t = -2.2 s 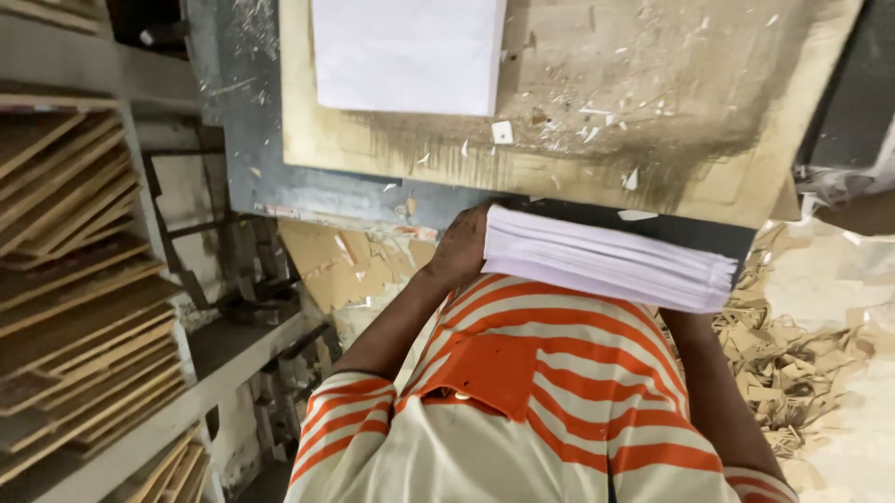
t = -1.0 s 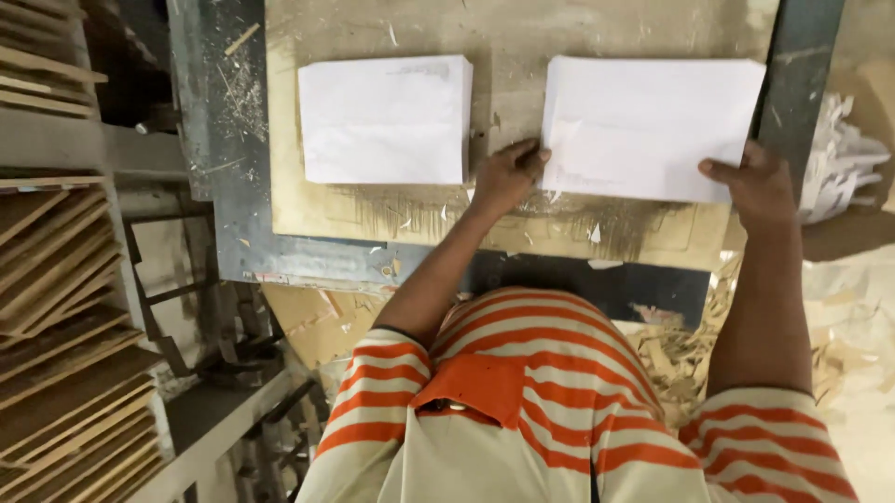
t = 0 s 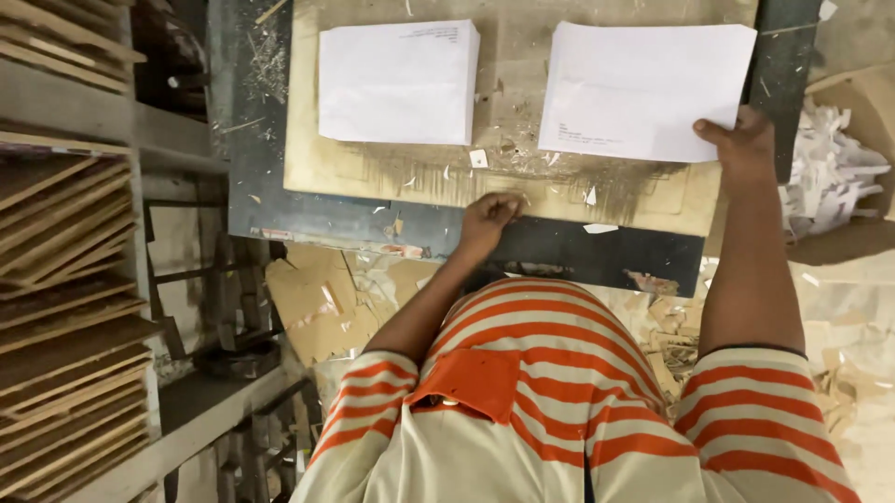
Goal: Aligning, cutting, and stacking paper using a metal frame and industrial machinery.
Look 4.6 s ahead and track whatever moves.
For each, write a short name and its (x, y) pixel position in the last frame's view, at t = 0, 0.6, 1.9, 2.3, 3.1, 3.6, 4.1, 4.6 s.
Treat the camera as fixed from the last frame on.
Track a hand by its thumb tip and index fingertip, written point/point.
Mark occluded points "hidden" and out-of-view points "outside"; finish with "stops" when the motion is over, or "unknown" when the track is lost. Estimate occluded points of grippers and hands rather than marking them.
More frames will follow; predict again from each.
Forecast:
stack of white paper: (643, 91) (639, 91) (646, 120) (646, 120) (646, 120) (646, 120) (646, 120) (685, 130)
rectangular metal cutting frame: hidden hidden hidden (512, 291) (524, 121) (515, 125) (523, 126) (537, 134)
left hand: (514, 204)/(519, 199) (477, 237)/(483, 233) unknown
right hand: (693, 127)/(704, 109) (693, 124)/(709, 108) (571, 285)/(603, 268) (544, 289)/(552, 265) (587, 110)/(581, 101) (570, 107)/(566, 102) (778, 138)/(772, 119) (758, 164)/(755, 172)

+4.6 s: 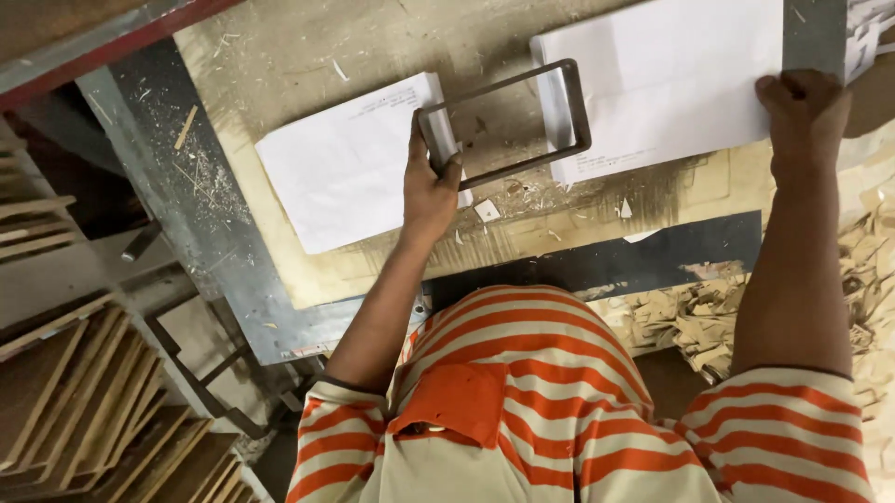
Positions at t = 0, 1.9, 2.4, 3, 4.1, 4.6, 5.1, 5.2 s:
stack of white paper: (664, 84) outside outside outside outside outside (763, 37) (778, 49)
stack of white paper: (352, 163) (543, 183) (509, 195) (497, 197) (484, 189) (408, 132) (454, 112) (464, 118)
rectangular metal cutting frame: (505, 124) (722, 212) (708, 176) (689, 169) (659, 148) (544, 72) (593, 55) (606, 67)
sliding press tray with beige cutting board: (496, 140) (496, 140) (496, 140) (496, 140) (496, 140) (496, 140) (579, 92) (585, 95)
left hand: (454, 160)/(416, 110) (463, 206)/(430, 181) (446, 227)/(427, 212) (434, 226)/(429, 226) (416, 231)/(406, 226) (409, 313)/(396, 308) (396, 271)/(403, 256) (401, 269)/(409, 251)

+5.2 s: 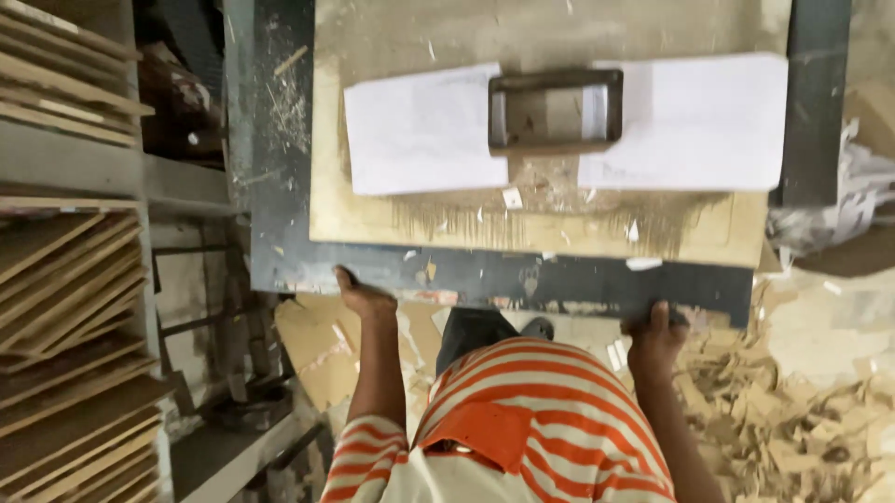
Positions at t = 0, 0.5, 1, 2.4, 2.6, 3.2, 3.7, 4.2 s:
stack of white paper: (685, 123) (699, 92) (644, 72) (579, 102) stops
stack of white paper: (424, 131) (428, 91) (398, 83) (357, 164) stops
rectangular metal cutting frame: (555, 112) (576, 69) (534, 52) hidden hidden hidden hidden hidden
sliding press tray with beige cutting board: (534, 133) (530, 115) (478, 135) (459, 188) stops
metal press lever: (206, 138) (206, 138) (206, 138) (197, 264) (189, 269) hidden hidden hidden
left hand: (335, 267)/(346, 253) (324, 234)/(336, 219) (305, 218)/(322, 202) (203, 241)/(187, 260) (206, 243)/(179, 257) (196, 291)/(146, 282) (317, 269)/(285, 243) (380, 223)/(353, 190)
right hand: (660, 298)/(649, 314) (671, 276)/(666, 282) (650, 219)/(645, 226) (619, 435)/(623, 436) (626, 422)/(632, 416) (571, 383)/(579, 377) (547, 363)/(554, 352) (556, 277)/(552, 267)

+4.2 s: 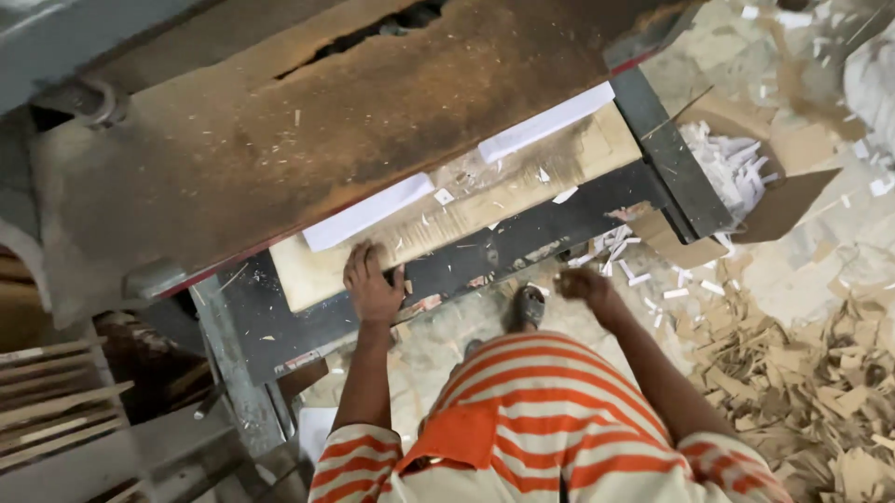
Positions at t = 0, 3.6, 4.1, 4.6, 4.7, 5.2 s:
stack of white paper: (547, 122) (571, 53) (563, 89) (579, 41) stops
stack of white paper: (368, 212) (390, 143) (410, 169) (392, 128) stops
rectangular metal cutting frame: hidden (483, 81) (478, 128) (483, 107) (486, 100) (488, 43)
sliding press tray with beige cutting board: (461, 217) (469, 144) (484, 154) (488, 128) stops
right hand: (567, 283)/(563, 276) (544, 259)/(540, 250) (553, 254)/(548, 242) (635, 311)/(637, 309) (647, 296)/(648, 293) (648, 90)/(638, 87)

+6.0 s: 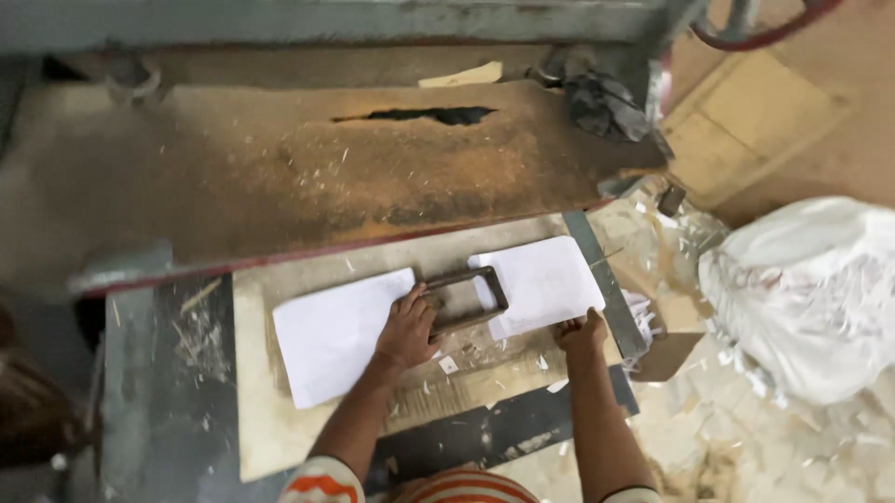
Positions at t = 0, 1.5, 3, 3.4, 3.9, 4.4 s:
stack of white paper: (538, 285) (724, 476) (467, 425) (426, 430) (347, 436) (502, 464)
rectangular metal cutting frame: (461, 300) (437, 332) (314, 341) (314, 341) (314, 341) hidden
left hand: (442, 334)/(436, 301) (435, 383)/(426, 362) (430, 494)/(428, 471) (380, 502)/(374, 467) (346, 491)/(336, 477) (466, 478)/(464, 460)
right hand: (593, 302)/(578, 300) (732, 502)/(752, 478) (489, 424)/(522, 377) (458, 425)/(464, 395) (420, 416)/(436, 379) outside

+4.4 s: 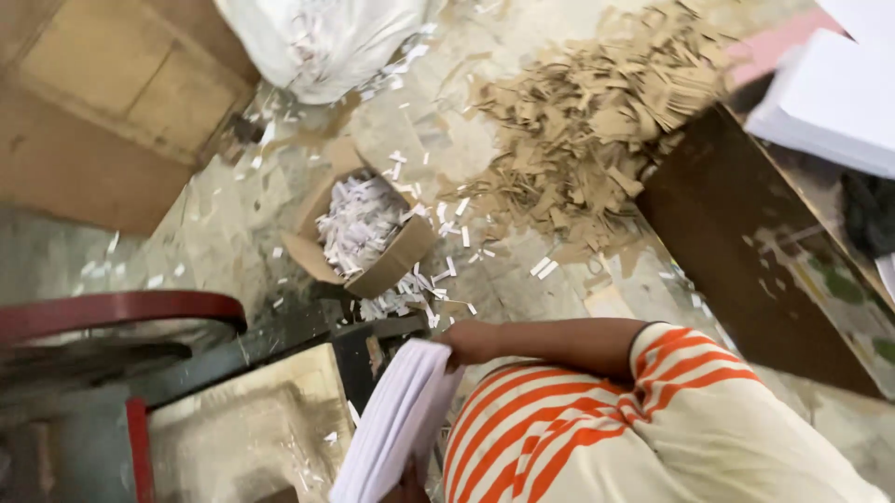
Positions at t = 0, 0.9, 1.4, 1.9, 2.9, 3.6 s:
stack of white paper: (396, 423) (612, 256) (702, 183) (793, 146) outside outside
left hand: (388, 476)/(384, 462) (581, 289)/(568, 275) (664, 215)/(647, 202) (751, 160)/(735, 152) outside/(891, 87) (670, 249)/(653, 254)
right hand: (450, 378)/(434, 361) (682, 268)/(674, 245) (769, 179)/(758, 164) (849, 154)/(846, 151) outside outside

